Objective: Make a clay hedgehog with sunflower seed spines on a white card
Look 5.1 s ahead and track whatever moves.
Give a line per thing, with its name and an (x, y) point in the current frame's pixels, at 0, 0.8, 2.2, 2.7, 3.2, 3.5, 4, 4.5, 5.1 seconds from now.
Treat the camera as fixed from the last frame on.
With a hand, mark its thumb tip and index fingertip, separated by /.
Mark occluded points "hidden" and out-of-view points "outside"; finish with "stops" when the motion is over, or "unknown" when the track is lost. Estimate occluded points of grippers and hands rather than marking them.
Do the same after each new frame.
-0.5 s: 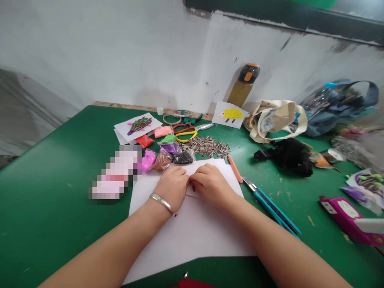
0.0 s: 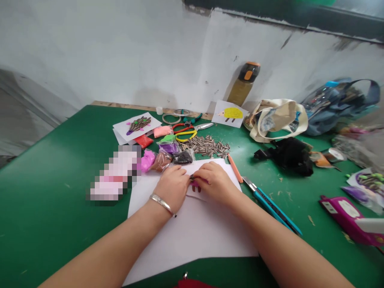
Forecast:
striped sunflower seed: hidden hidden (205, 165) (189, 177) (199, 175) (194, 177) (193, 176) (193, 176) hidden
left hand: (191, 179)/(189, 186) (191, 178)/(190, 183) (186, 183)/(185, 185) (184, 181)/(184, 187) (186, 183)/(185, 185) (188, 188)/(187, 185) (189, 194)/(188, 183) stops
right hand: (196, 178)/(193, 181) (205, 167)/(199, 167) (209, 165)/(206, 169) (191, 189)/(187, 191) (203, 175)/(199, 180) (201, 181)/(195, 181) (201, 182)/(194, 185) (201, 181)/(198, 186) (202, 182)/(199, 188)

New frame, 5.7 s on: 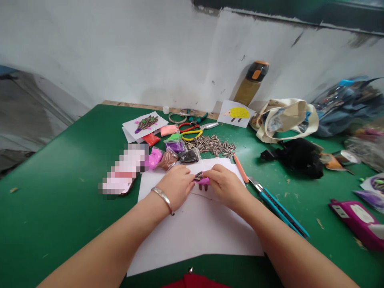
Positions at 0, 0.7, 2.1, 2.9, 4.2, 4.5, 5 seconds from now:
left hand: (194, 181)/(193, 185) (196, 185)/(194, 186) (195, 193)/(193, 186) stops
right hand: (209, 178)/(203, 182) (202, 179)/(198, 183) (205, 181)/(202, 186) (203, 179)/(202, 185) stops

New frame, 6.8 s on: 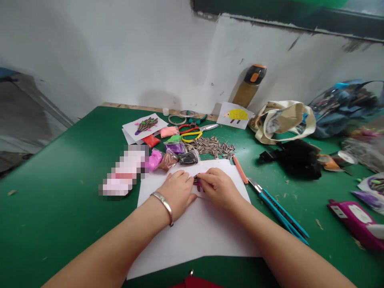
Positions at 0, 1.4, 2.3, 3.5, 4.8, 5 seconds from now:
white card with pink clay hedgehog: (197, 183) (197, 183) (197, 183) (197, 183) (207, 187) (205, 189)
left hand: (196, 194)/(194, 185) (194, 196)/(192, 187) (195, 194)/(191, 188) (191, 178)/(192, 180) (189, 175)/(189, 170) (186, 172)/(188, 170)
right hand: (203, 180)/(197, 183) (203, 182)/(194, 182) (207, 181)/(199, 181) (221, 153)/(217, 154) (226, 170)/(223, 169) (228, 169)/(226, 168)

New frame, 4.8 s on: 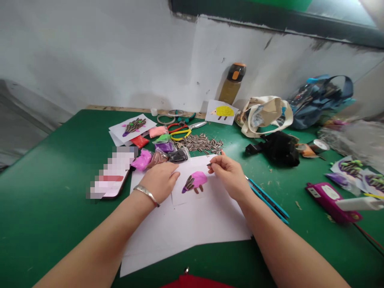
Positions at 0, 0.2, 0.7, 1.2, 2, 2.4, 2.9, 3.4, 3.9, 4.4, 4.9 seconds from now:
white card with pink clay hedgehog: (194, 182) (193, 184) (190, 189) (195, 191) stops
striped sunflower seed: (209, 165) (212, 163) (214, 162) (218, 159) (220, 156) (211, 161) (221, 157) (210, 164) (203, 177) (194, 189) (195, 190)
bag of magenta clay: (142, 161) (142, 161) (142, 161) (142, 161) (138, 153) stops
left hand: (178, 172)/(179, 168) (175, 170)/(178, 168) (178, 174)/(178, 174) (172, 167)/(176, 166) (177, 174)/(175, 164) (177, 173)/(174, 168) (178, 172)/(173, 169) (173, 168)/(174, 170) (183, 174)/(185, 174) (186, 179)/(184, 184) (189, 198)/(187, 186)
right hand: (213, 165)/(210, 164) (215, 163)/(213, 163) (217, 161)/(217, 160) (221, 158)/(222, 157) (224, 156)/(224, 155) (216, 160)/(215, 159) (227, 156)/(227, 154) (216, 162)/(214, 159) (209, 175)/(206, 173) (202, 190)/(196, 199) (203, 189)/(198, 196)

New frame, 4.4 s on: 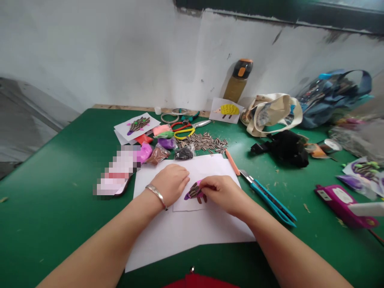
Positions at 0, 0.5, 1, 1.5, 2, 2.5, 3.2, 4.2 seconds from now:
left hand: (189, 178)/(187, 183) (192, 197)/(190, 185) stops
right hand: (206, 189)/(199, 198) (207, 189)/(202, 195) (204, 190)/(201, 198) (205, 189)/(204, 199) (205, 189)/(207, 197) (205, 190)/(205, 198) (209, 184)/(205, 192) (220, 153)/(217, 154)

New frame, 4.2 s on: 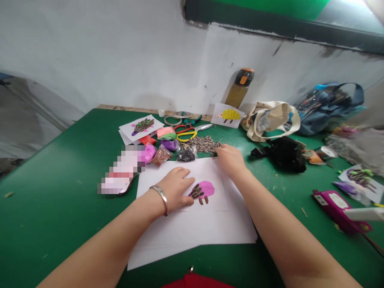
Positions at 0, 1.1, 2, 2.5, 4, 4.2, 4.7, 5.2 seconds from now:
right hand: (221, 156)/(218, 157) (202, 173)/(198, 176) (208, 181)/(202, 184) (206, 181)/(200, 185) (204, 183)/(197, 182) (208, 181)/(201, 183) (208, 180)/(203, 184) (219, 169)/(214, 173)

